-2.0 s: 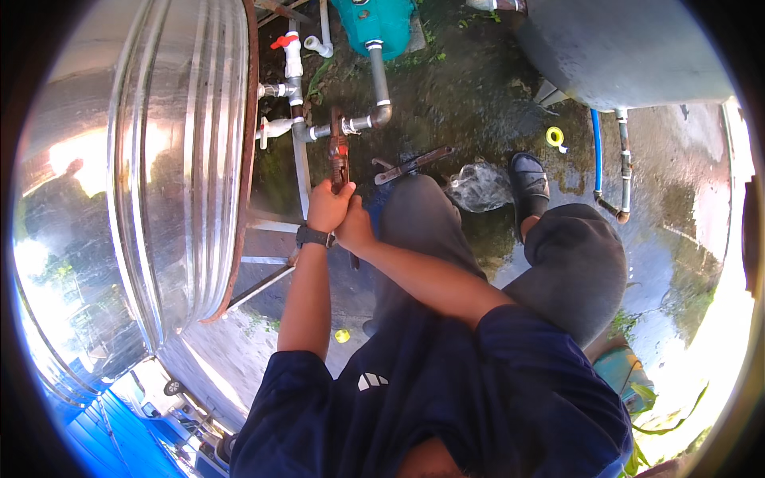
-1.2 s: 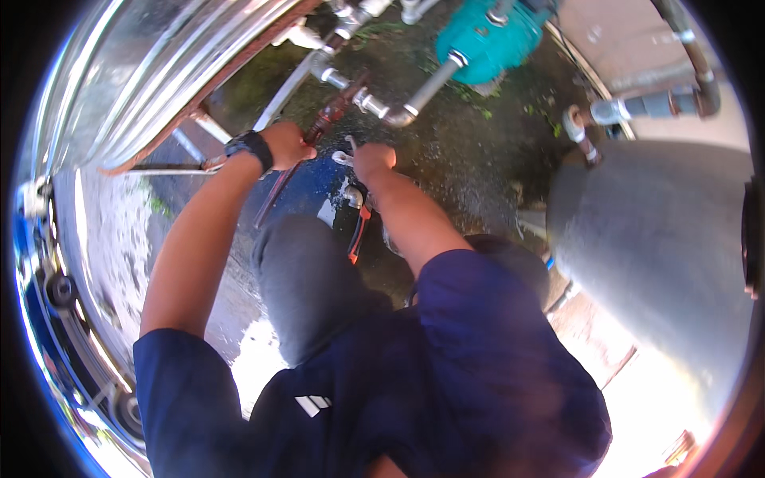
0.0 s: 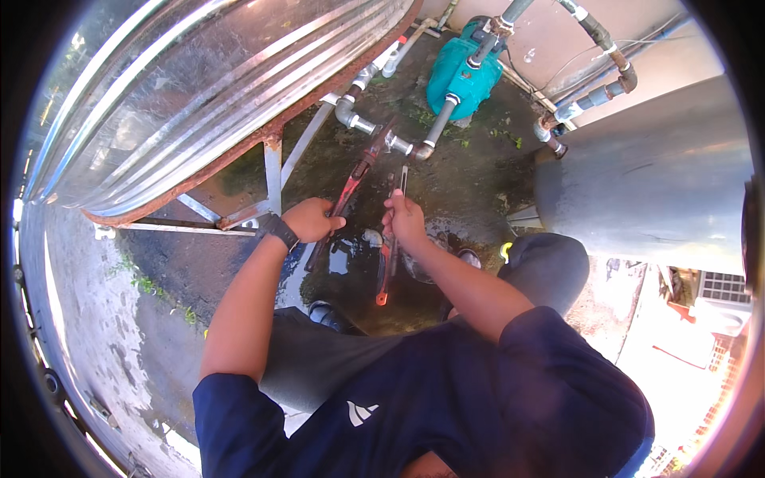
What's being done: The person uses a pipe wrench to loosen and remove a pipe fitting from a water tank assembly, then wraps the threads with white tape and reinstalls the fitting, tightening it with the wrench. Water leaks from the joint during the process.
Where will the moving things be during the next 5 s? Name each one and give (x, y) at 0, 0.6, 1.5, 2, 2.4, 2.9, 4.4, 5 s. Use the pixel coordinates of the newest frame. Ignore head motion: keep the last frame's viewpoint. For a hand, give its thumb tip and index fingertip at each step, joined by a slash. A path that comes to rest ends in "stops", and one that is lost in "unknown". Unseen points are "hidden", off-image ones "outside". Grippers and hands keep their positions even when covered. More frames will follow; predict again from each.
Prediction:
steel adjustable wrench with dark handle: (398, 201) (403, 217) (398, 193) (390, 197) (414, 191) (427, 200) (430, 201) (440, 211)
left hand: (342, 222)/(329, 226) (340, 218)/(328, 218) (350, 190)/(342, 187) (348, 188)/(344, 189) (366, 188)/(365, 189) (404, 198)/(412, 203) (394, 178)/(397, 190) (405, 185)/(410, 190)
right hand: (394, 188)/(384, 204) (395, 207)/(397, 218) (386, 198)/(400, 195) (383, 208)/(393, 200) (412, 209)/(414, 196) (419, 210)/(423, 202) (420, 208)/(423, 199) (423, 189)/(418, 191)

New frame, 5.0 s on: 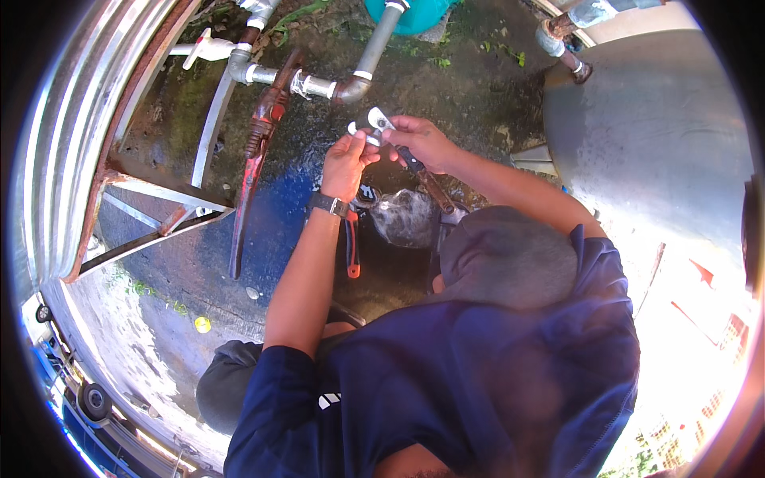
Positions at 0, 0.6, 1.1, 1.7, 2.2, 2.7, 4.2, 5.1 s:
steel adjustable wrench with dark handle: (410, 160) (404, 162) (405, 167) (408, 165) (410, 165) (416, 163) (410, 174) (434, 151)
left hand: (359, 132)/(369, 135) (349, 135)/(362, 143) (355, 134)/(368, 140) (354, 135)/(364, 144) (366, 134)/(367, 148) (362, 137)/(359, 127) (373, 148)/(375, 146) (392, 152)/(387, 151)
right hand: (384, 133)/(380, 136) (379, 142)/(375, 140) (383, 138)/(376, 135) (385, 140)/(377, 135) (385, 142)/(376, 136) (391, 139)/(383, 135) (383, 157)/(372, 150) (406, 158)/(408, 151)

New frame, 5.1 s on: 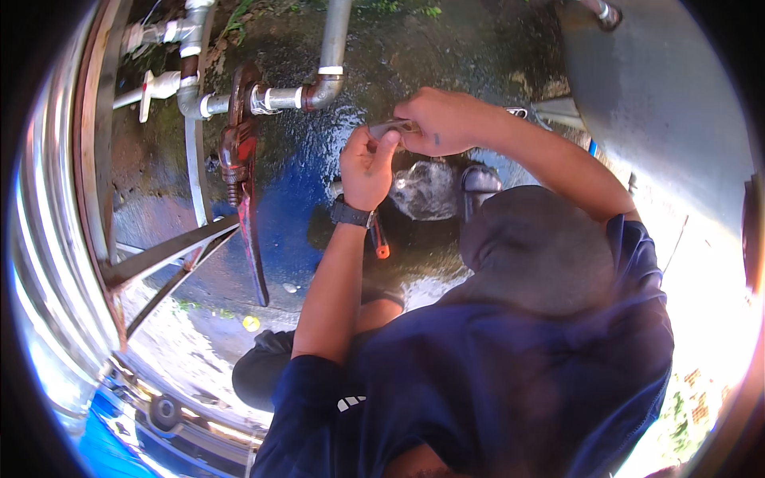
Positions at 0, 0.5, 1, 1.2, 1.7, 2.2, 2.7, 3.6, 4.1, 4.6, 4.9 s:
steel adjustable wrench with dark handle: (442, 123) (475, 161) (422, 170) (394, 202) (395, 179) (422, 198) (387, 207) (426, 210) (431, 216) (448, 217) (453, 218)
left hand: (393, 133)/(389, 131) (416, 170)/(412, 156) (323, 168)/(334, 157) (293, 125)/(314, 131) (345, 119)/(350, 123) (362, 213)/(353, 207) (328, 198)/(329, 188) (378, 218)/(380, 202) (377, 223)/(380, 203) (365, 227)/(371, 208) (364, 226)/(370, 201)
right hand: (411, 139)/(413, 128) (433, 182)/(442, 167) (332, 204)/(383, 184) (314, 195)/(338, 176) (360, 167)/(363, 161) (391, 212)/(391, 208) (348, 221)/(347, 200) (400, 216)/(399, 199) (404, 227)/(404, 209) (404, 243)/(403, 223) (409, 237)/(407, 230)

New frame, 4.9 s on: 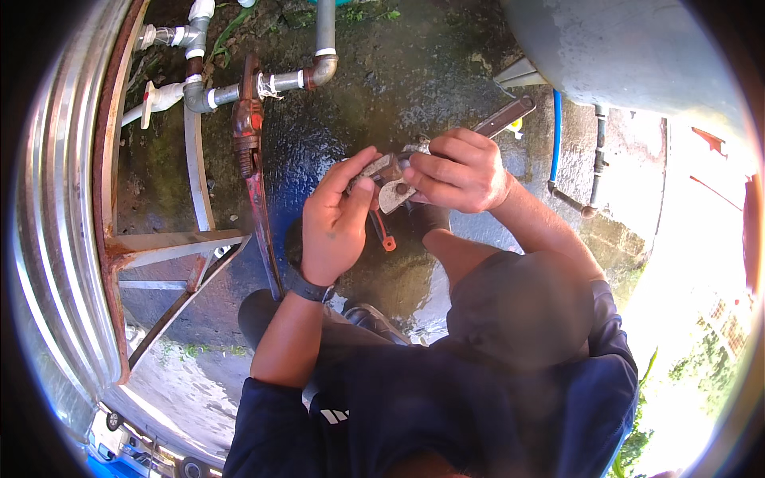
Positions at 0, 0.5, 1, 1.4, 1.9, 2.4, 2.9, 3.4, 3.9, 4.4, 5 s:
steel adjustable wrench with dark handle: (454, 154) (445, 165) (442, 176) (444, 180) (442, 172) (420, 188) (369, 201) (370, 207) (378, 206) (353, 170) (346, 167)
left hand: (375, 180)/(376, 159) (363, 168)/(378, 177) (378, 174)/(382, 171) (390, 187)/(388, 171) (370, 173)/(388, 177) (362, 166)/(380, 170) (360, 163)/(368, 150) (370, 168)/(375, 160) (368, 168)/(366, 159) (338, 154)/(341, 152) (333, 156)/(330, 150)
right hand: (418, 185)/(416, 172) (412, 191)/(408, 181) (414, 195)/(423, 190) (416, 194)/(428, 195) (414, 184)/(416, 179) (392, 163)/(400, 165) (379, 147)/(378, 165) (389, 161)/(401, 175) (397, 154)/(390, 167) (363, 181)/(369, 139) (346, 168)/(348, 155)

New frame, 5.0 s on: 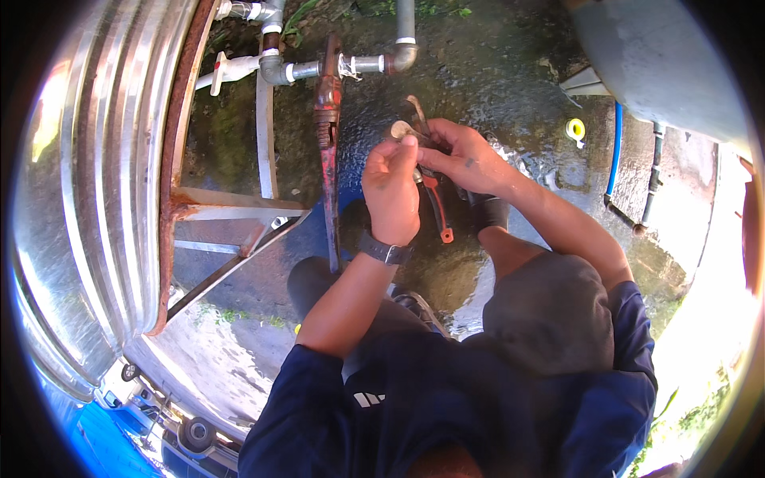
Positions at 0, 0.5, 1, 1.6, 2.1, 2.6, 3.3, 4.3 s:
steel adjustable wrench with dark handle: (418, 153) (366, 120) (354, 109) (354, 102) (355, 101) (356, 99) (353, 99) (357, 111)
left hand: (408, 140)/(404, 134) (408, 132)/(357, 114) (356, 216)/(325, 192) (351, 209)/(326, 188) (350, 208)/(329, 196) (350, 202)/(342, 198) (345, 197)/(346, 196) (344, 197)/(348, 197)
right hand: (418, 154)/(420, 142) (360, 111)/(352, 115) (346, 104)/(340, 86) (348, 103)/(340, 82) (345, 106)/(343, 83) (349, 103)/(343, 78) (350, 105)/(356, 73) (348, 106)/(352, 97)

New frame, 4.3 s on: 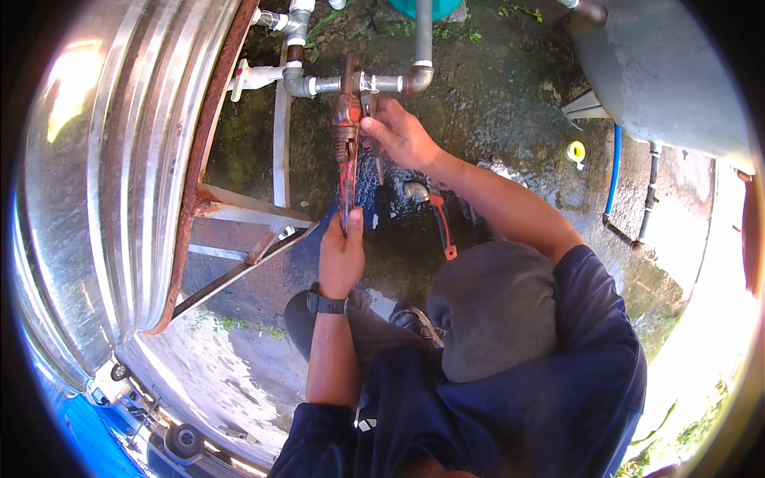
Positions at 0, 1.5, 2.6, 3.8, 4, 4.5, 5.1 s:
large red pipe wrench: (347, 153) (369, 138) (363, 132) (348, 141) (349, 143) (351, 135) (346, 135)
left hand: (356, 210)/(359, 211) (355, 189)/(364, 199) (367, 148)/(371, 145) (344, 181)/(355, 193) (338, 181)/(356, 188) (360, 155)/(366, 158) (362, 158)/(358, 172)
right hand: (364, 122)/(367, 115) (377, 141)/(373, 166) (354, 149)/(372, 162) (362, 142)/(371, 163) (354, 145)/(372, 170) (335, 158)/(373, 170) (343, 146)/(368, 171)

